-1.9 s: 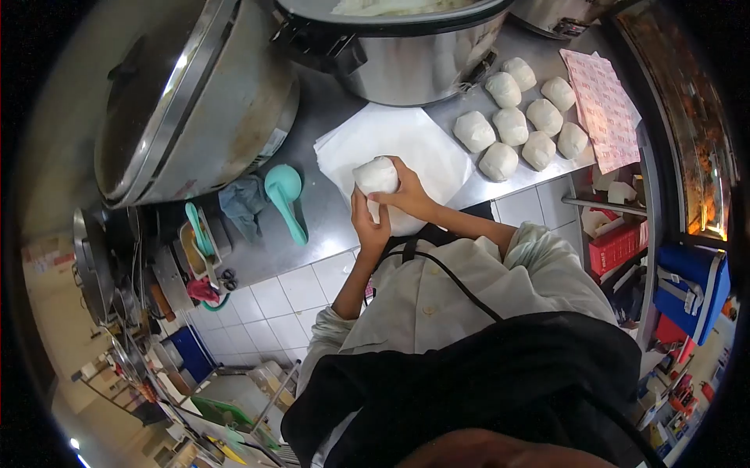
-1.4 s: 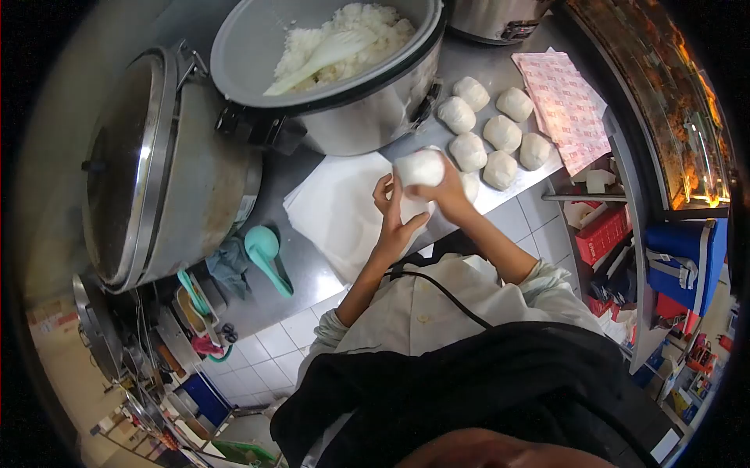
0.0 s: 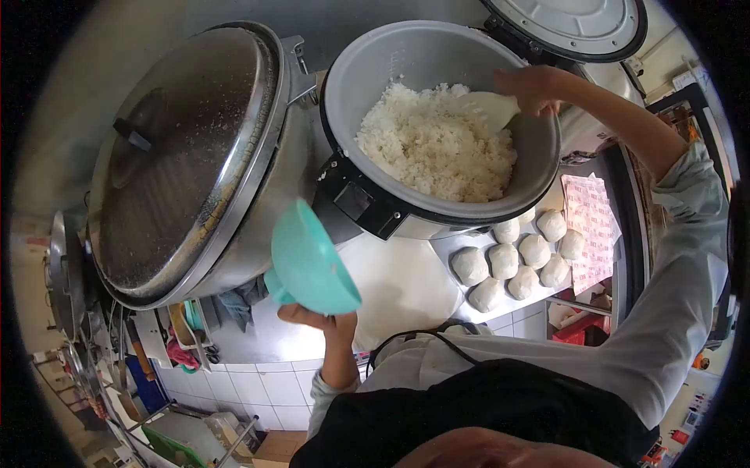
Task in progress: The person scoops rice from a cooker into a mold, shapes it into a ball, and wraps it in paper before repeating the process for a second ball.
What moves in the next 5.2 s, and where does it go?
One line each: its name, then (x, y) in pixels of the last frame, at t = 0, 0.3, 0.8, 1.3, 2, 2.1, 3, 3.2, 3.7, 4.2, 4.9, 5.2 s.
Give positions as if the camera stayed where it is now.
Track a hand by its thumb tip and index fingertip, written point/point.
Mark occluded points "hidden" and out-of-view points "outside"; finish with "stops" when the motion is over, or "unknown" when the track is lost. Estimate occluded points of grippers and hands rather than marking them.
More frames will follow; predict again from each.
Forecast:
teal rice mold scoop: (309, 264) (362, 147) (341, 153) (398, 111) (432, 169) (429, 170) (462, 75) (453, 73) (431, 58) (439, 89) (455, 94) (425, 78)
white slotted rice paddle: (487, 110) (469, 113) (420, 148) (445, 139) (487, 152) (487, 151) (532, 60) (565, 37) (505, 67) (473, 49) (475, 42) (494, 66)
left hand: (321, 289)/(309, 278) (343, 197)/(315, 200) (337, 199)/(311, 201) (367, 126)/(352, 114) (402, 162)/(387, 163) (403, 164)/(383, 167) (452, 108)/(450, 119) (447, 115)/(442, 124) (446, 95)/(441, 110) (441, 131)/(433, 147) (450, 140)/(442, 151) (435, 110)/(437, 125)
right hand: (521, 106)/(515, 106) (485, 111)/(497, 100) (438, 148)/(446, 141) (471, 132)/(483, 122) (510, 142)/(534, 148) (511, 142)/(535, 146) (568, 118)/(572, 110) (588, 77)/(582, 97) (527, 129)/(526, 144) (489, 81)/(498, 92) (492, 47)/(505, 81) (511, 111)/(519, 127)

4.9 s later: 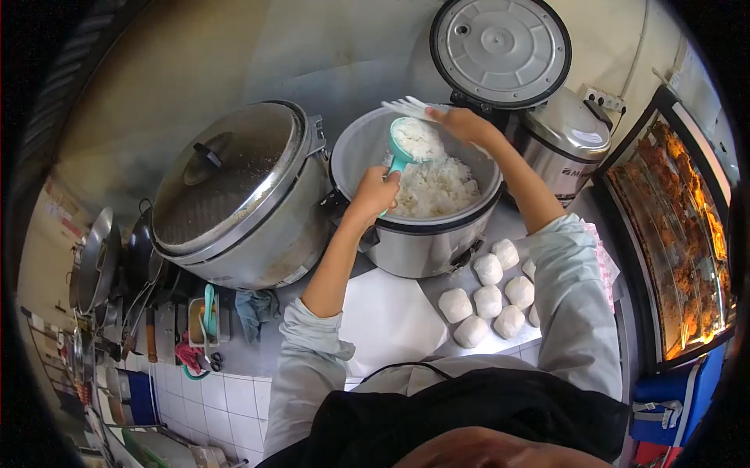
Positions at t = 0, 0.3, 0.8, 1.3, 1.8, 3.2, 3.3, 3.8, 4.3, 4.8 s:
teal rice mold scoop: (405, 146) (385, 138) (389, 140) (377, 151) (388, 139) (345, 314) (324, 316) (292, 320) stops
white slotted rice paddle: (415, 110) (419, 121) (423, 116) (401, 125) (419, 99) (441, 193) stops
left hand: (399, 174)/(398, 184) (388, 155)/(392, 166) (381, 169)/(383, 178) (375, 161)/(380, 170) (376, 170)/(383, 171) (337, 342)/(329, 327) (321, 341)/(312, 327) (357, 363)/(354, 345) (366, 361)/(363, 359) (367, 359)/(364, 356)
right hand: (424, 111)/(449, 135) (432, 146)/(455, 162) (444, 128)/(455, 151) (423, 159)/(452, 159) (441, 121)/(463, 134) (403, 375)/(395, 363) (401, 375)/(392, 364) (393, 367)/(395, 365) (391, 356)/(396, 354) (389, 358)/(392, 355)

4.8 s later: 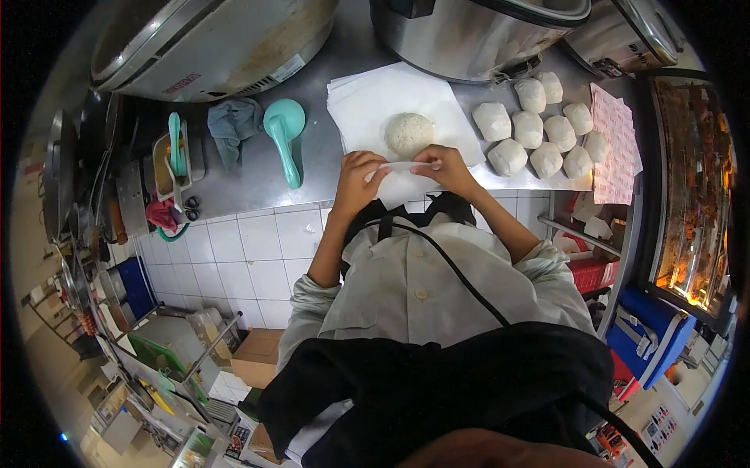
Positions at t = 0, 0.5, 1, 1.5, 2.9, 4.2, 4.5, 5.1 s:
rice ball with paper wrapper: (409, 136) (402, 152) (400, 149) (401, 146) (401, 148) (419, 136) (486, 146) (585, 171)
left hand: (388, 172)/(384, 168) (351, 173)/(353, 177) (403, 190)/(415, 179) (402, 180)/(415, 163) (372, 149)/(360, 135) (418, 164)/(411, 127) (461, 164)/(459, 123) (296, 151)/(270, 155)
right hand: (415, 172)/(418, 170) (451, 169)/(449, 167) (436, 138)/(442, 133) (405, 119)/(392, 106) (426, 140)/(432, 118) (411, 148)/(440, 112) (482, 144)/(495, 132) (592, 164)/(596, 178)

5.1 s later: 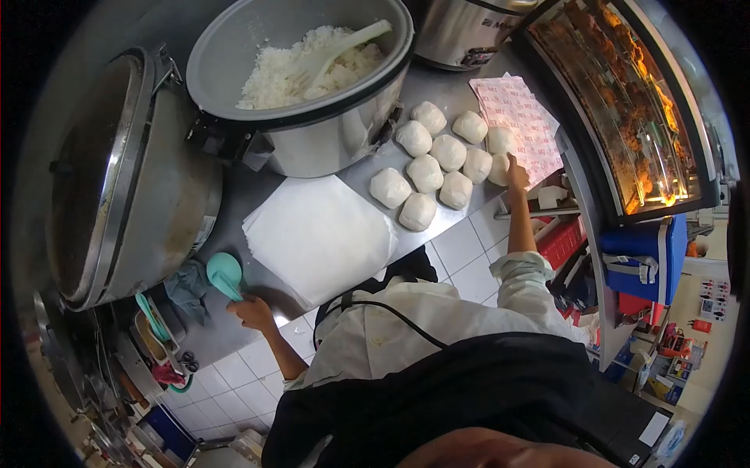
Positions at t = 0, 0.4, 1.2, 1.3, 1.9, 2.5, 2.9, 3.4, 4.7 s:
teal rice mold scoop: (225, 275) (219, 233) (174, 66) (165, 74) (171, 59) (221, 54) (258, 27) (258, 27) (237, 14)
white slotted rice paddle: (332, 56) (332, 56) (290, 33) (289, 36) (277, 63) (314, 44) outside outside outside
left hand: (246, 292)/(227, 303) (227, 265)/(215, 266) (173, 112)/(151, 110) (167, 111)/(151, 107) (170, 104)/(150, 99) (193, 84)/(187, 78) (247, 57)/(242, 58) (257, 47)/(254, 49) (239, 49)/(237, 57)
right hand: (505, 158)/(516, 166) (408, 16)/(415, 7) (310, 22)/(319, 13) (310, 24)/(321, 13) (290, 62)/(302, 54) (330, 31)/(348, 28) outside outside outside/(379, 1)

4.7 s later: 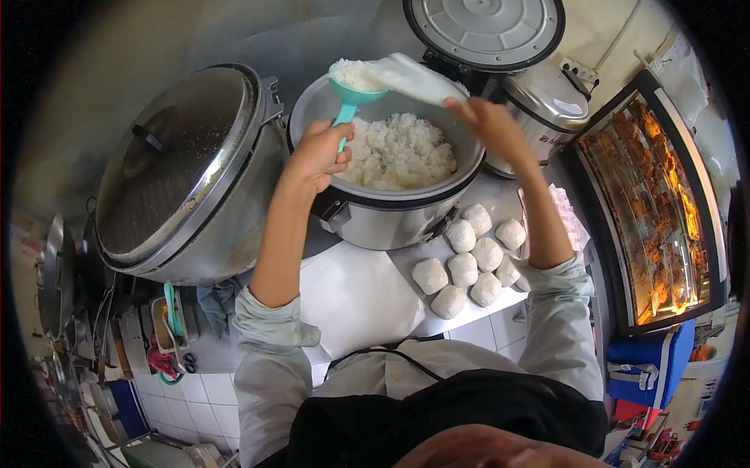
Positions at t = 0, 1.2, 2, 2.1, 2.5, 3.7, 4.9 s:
teal rice mold scoop: (354, 90) (348, 104) (361, 99) (362, 87) (369, 97) (358, 104) (353, 316)
white slotted rice paddle: (416, 81) (433, 53) (395, 96) (394, 79) (404, 58) (377, 53) (414, 177)
left hand: (353, 128)/(349, 133) (336, 140)/(342, 144) (367, 126)/(369, 130) (374, 118)/(375, 121) (368, 134)/(375, 132) (351, 148)/(362, 142) (337, 345)/(342, 326)
right hand: (449, 106)/(465, 115) (467, 79)/(479, 85) (425, 121)/(432, 135) (430, 112)/(420, 93) (430, 84)/(441, 102) (410, 75)/(420, 93) (441, 214)/(446, 205)

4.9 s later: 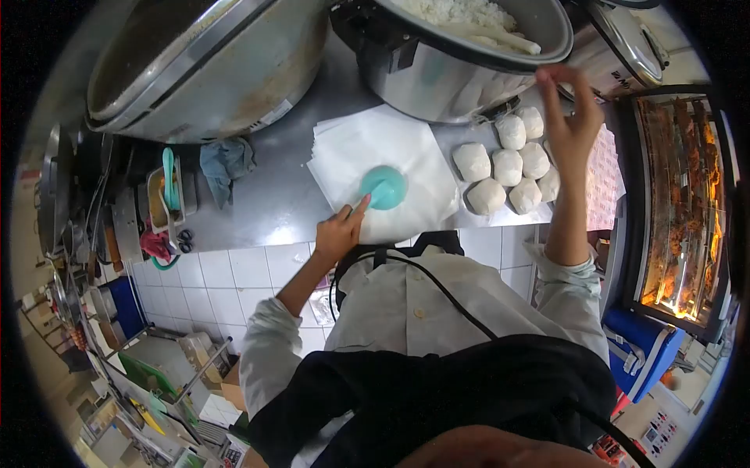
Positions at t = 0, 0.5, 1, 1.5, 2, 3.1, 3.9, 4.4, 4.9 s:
teal rice mold scoop: (382, 188) (295, 175) (270, 179) stops
left hand: (357, 221)/(368, 197) (295, 208)/(282, 192) (370, 243)/(366, 220) (366, 230)/(364, 221) (338, 240)/(342, 237) (373, 226)/(386, 208) (358, 210)/(357, 196) (358, 207)/(359, 198) (366, 218)/(364, 196)
right hand: (538, 80)/(545, 73) (416, 238)/(405, 226) (405, 221)/(410, 216) (405, 219)/(411, 214) (443, 228)/(425, 222) (395, 193)/(379, 187) (407, 206)/(411, 193) (405, 200)/(405, 192) (371, 201)/(399, 178)

